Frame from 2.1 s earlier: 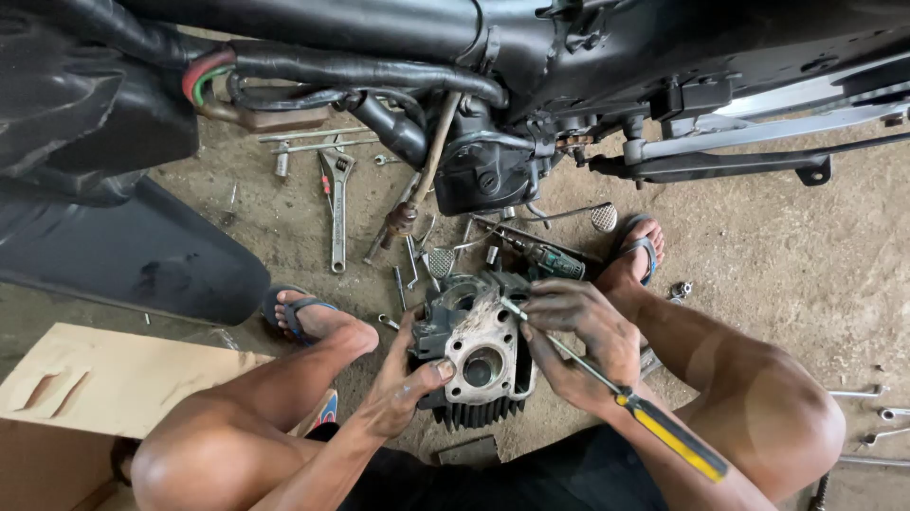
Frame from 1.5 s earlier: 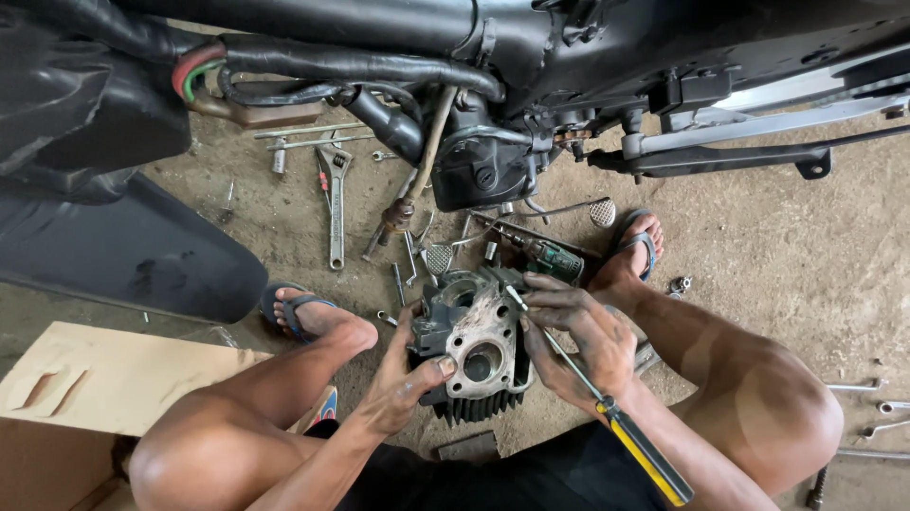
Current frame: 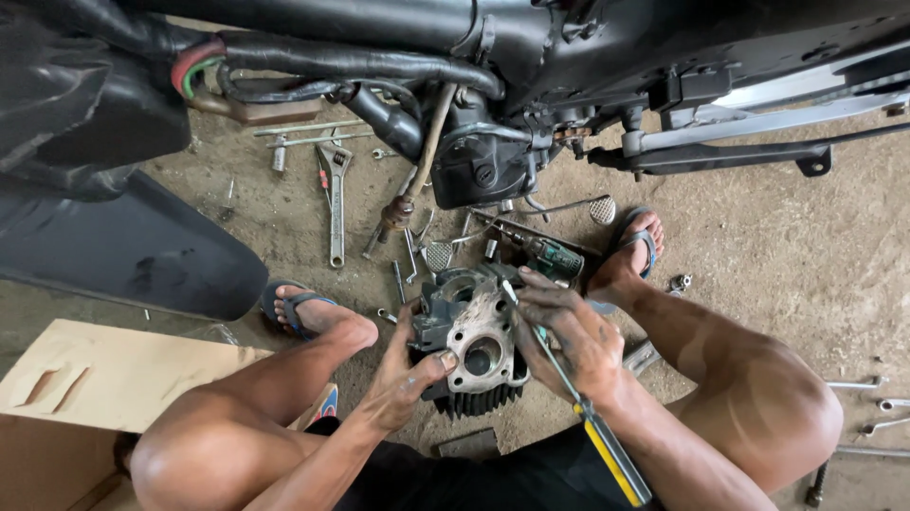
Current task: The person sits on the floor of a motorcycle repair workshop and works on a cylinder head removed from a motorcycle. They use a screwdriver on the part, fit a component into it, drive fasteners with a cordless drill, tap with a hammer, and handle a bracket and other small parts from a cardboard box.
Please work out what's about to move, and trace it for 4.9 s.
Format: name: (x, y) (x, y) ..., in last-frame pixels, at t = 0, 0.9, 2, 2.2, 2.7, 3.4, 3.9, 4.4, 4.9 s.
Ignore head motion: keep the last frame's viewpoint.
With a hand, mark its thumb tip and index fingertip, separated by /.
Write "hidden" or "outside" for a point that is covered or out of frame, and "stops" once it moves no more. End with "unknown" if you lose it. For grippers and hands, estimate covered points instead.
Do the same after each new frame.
motorcycle cylinder head: (473, 342) (472, 340) (473, 338) (472, 338) (474, 338) (473, 335) (469, 330) (466, 323) (463, 321)
yellow and black screwdriver: (586, 409) (587, 404) (596, 400) (597, 402) (593, 398) (599, 393) (592, 386) (592, 373) (594, 367)
left hand: (444, 362)/(441, 303) (444, 362)/(435, 302) (446, 361)/(442, 301) (449, 362)/(441, 296) (449, 358)/(438, 300) (451, 358)/(442, 299) (465, 350)/(436, 295) (456, 346)/(423, 295) (472, 345)/(428, 293)
right hand: (515, 316)/(527, 314) (519, 313)/(524, 306) (523, 313)/(528, 305) (524, 317)/(528, 307) (524, 312)/(530, 305) (530, 305)/(537, 298) (520, 292)/(530, 295) (525, 282)/(534, 285) (523, 285)/(529, 284)

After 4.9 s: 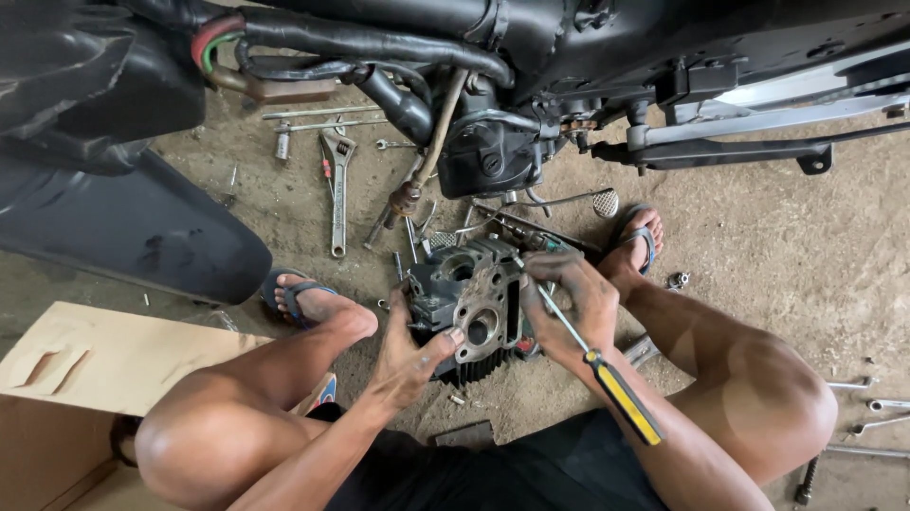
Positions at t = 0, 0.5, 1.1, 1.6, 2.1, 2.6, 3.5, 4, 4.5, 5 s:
motorcycle cylinder head: (465, 311) (464, 308) (462, 308) (461, 307) (462, 307) (448, 295) (420, 296) (435, 292) (423, 272) (419, 259)
yellow and black screwdriver: (594, 358) (599, 355) (599, 346) (601, 337) (602, 322) (570, 331) hidden hidden (405, 345) (405, 345)
left hand: (474, 334)/(430, 282) (468, 331)/(428, 280) (471, 334)/(432, 280) (464, 333)/(424, 281) (467, 337)/(430, 281) (439, 306)/(415, 273) (415, 299)/(387, 290) (431, 334)/(425, 290) (402, 261)/(390, 265) (405, 261)/(396, 267)
right hand: (526, 276)/(532, 275) (528, 273)/(527, 272) (524, 270)/(527, 267) (533, 263)/(536, 260) (536, 258)/(539, 251) (531, 266)/(533, 246) (462, 255)/(468, 268) (438, 275)/(452, 271) (423, 253)/(451, 246) (425, 245)/(432, 234)

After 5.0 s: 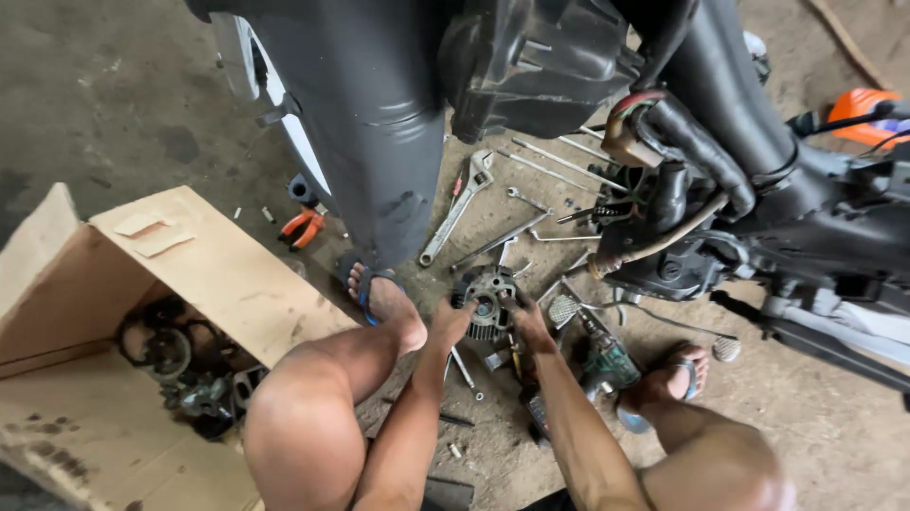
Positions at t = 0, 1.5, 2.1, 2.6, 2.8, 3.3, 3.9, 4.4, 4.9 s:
motorcycle cylinder head: (486, 301) (458, 294) (460, 289) (490, 292) (486, 305) (491, 301) (470, 304) (482, 360) (480, 366)
large steel socket: hidden hidden hidden hidden hidden hidden (560, 343) (560, 395) (679, 405)
left hand: (477, 297)/(460, 297) (467, 296)/(444, 287) (465, 299)/(443, 290) (468, 303)/(455, 299) (474, 312)/(449, 296) (529, 325)/(478, 278) (478, 300)/(446, 290) (467, 344)/(473, 349) (431, 356)/(448, 355)
right hand: (500, 292)/(506, 285) (393, 194)/(393, 181) (428, 195)/(429, 187) (526, 307)/(527, 306) (546, 330)/(549, 334) (553, 338)/(553, 336) (541, 369)/(546, 358) (550, 404)/(564, 386) (662, 418)/(656, 385)

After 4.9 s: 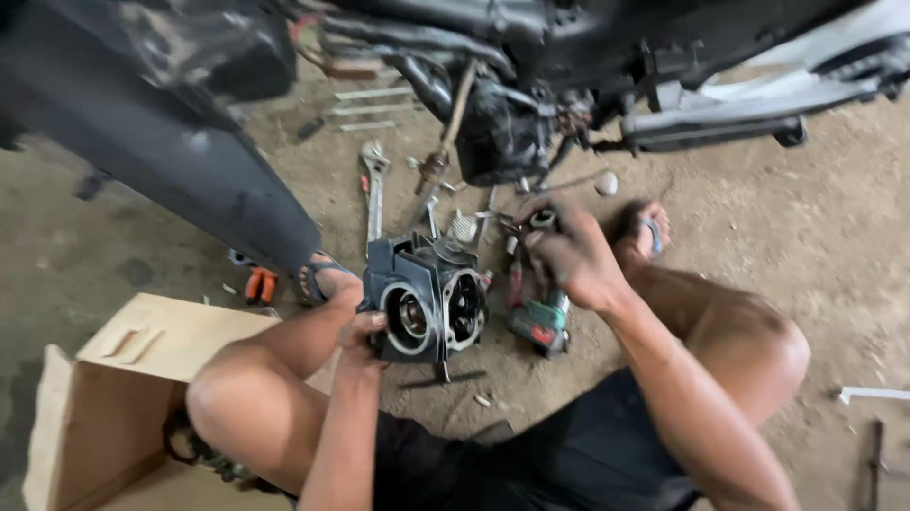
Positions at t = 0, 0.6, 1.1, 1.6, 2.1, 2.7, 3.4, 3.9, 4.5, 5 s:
motorcycle cylinder head: (425, 301) (438, 279) (463, 287) (456, 282) (458, 290) (470, 292) (431, 297) (435, 301) (444, 291) (455, 286)
large steel socket: (540, 227) (530, 238) (529, 224) (519, 242) (520, 259) (569, 220) (523, 237) (533, 229) (546, 218) (542, 217)
left hand: (377, 312)/(393, 305) (404, 283)/(417, 269) (440, 295)/(455, 248) (436, 314)/(445, 221) (436, 318)/(459, 230) (442, 314)/(452, 240) (402, 312)/(405, 277) (404, 320)/(409, 282) (421, 309)/(424, 276) (437, 311)/(442, 255)
right hand: (532, 244)/(517, 222) (532, 206)/(517, 200) (560, 197)/(559, 191) (532, 212)/(536, 222) (534, 229)/(539, 244) (594, 184)/(589, 193) (525, 243)/(528, 250) (530, 240)/(530, 244) (557, 208)/(548, 218) (532, 212)/(542, 197)

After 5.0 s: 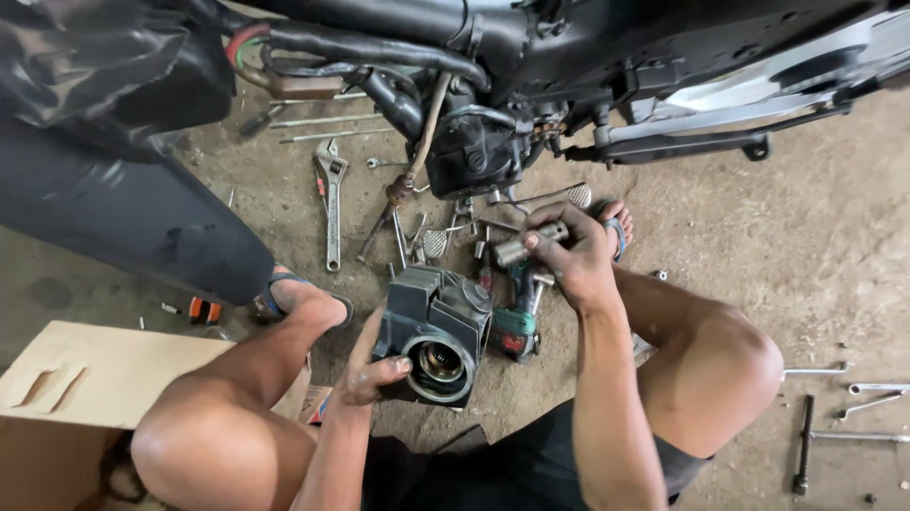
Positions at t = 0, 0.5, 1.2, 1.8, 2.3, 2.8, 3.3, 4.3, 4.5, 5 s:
motorcycle cylinder head: (434, 335) (450, 338) (429, 365) (440, 322) (454, 324) (443, 303) (439, 285) (434, 290) (440, 295) (435, 302)
large steel socket: (526, 246) (520, 274) (499, 320) (507, 305) (501, 288) (495, 269) (488, 250) (461, 281) (452, 278) (452, 278)
green cordless drill: (519, 309) (519, 309) (519, 309) (519, 309) (519, 309) (519, 309) (519, 309) (519, 309) (519, 309) (533, 289)
left hand: (414, 366)/(417, 298) (430, 383)/(427, 267) (400, 391)/(414, 290) (426, 354)/(411, 282) (427, 304)/(436, 293) (432, 292)/(411, 278) (444, 268)/(415, 263) (441, 286)/(401, 261) (439, 288)/(401, 259) (437, 291)/(405, 267)
right hand: (515, 242)/(525, 223) (506, 260)/(520, 256) (497, 313)/(486, 270) (487, 337)/(479, 307) (482, 331)/(485, 305) (477, 296)/(466, 256) (461, 267)/(466, 241) (448, 304)/(452, 274) (504, 284)/(477, 229) (538, 279)/(550, 278)

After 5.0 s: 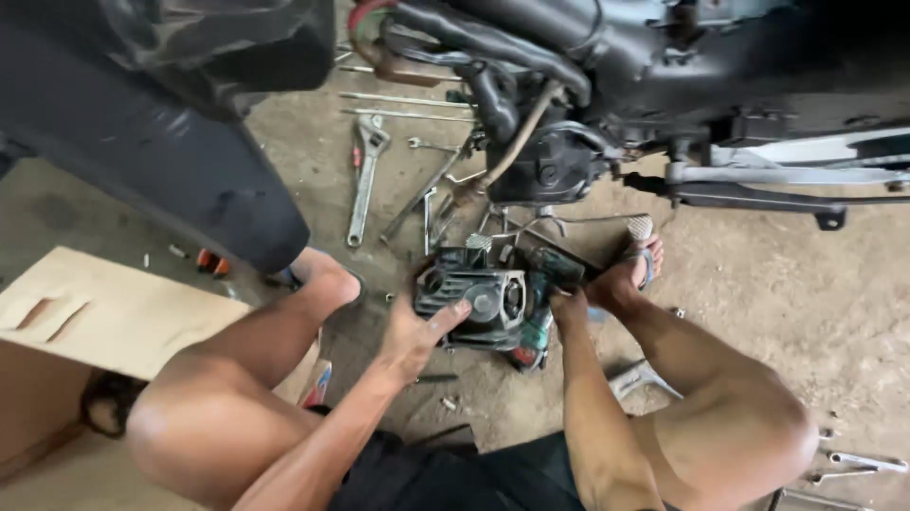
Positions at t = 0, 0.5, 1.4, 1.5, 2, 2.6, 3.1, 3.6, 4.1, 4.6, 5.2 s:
motorcycle cylinder head: (472, 301) (431, 296) (413, 292) (413, 287) (437, 279) (434, 275) (441, 286) (435, 281) stops
large steel socket: (511, 287) (511, 287) (453, 216) (462, 219) (513, 232) (512, 215) (484, 256) (438, 294) (453, 306) (422, 339) (407, 311)
green cordless drill: (547, 295) (539, 294) (543, 288) (543, 288) (543, 288) (543, 288) (536, 300) (534, 300) (522, 321) (494, 334) (482, 333)
left hand: (480, 292)/(443, 257) (436, 278)/(401, 276) (422, 278)/(384, 278) (423, 280)/(383, 281) (446, 281)/(415, 265) (456, 258)/(451, 259) (427, 267)/(427, 272) (418, 261)/(422, 275) (435, 255)/(437, 270) (441, 251)/(441, 270) (438, 264)/(434, 285)
right hand: (552, 285)/(564, 286) (543, 283)/(569, 284) (469, 253)/(460, 242) (478, 281)/(488, 266) (501, 278)/(504, 272) (476, 287)/(475, 283) (538, 284)/(552, 285) (533, 279)/(543, 286) (499, 313)/(521, 296) (473, 346)/(500, 318) (470, 342)/(487, 312)

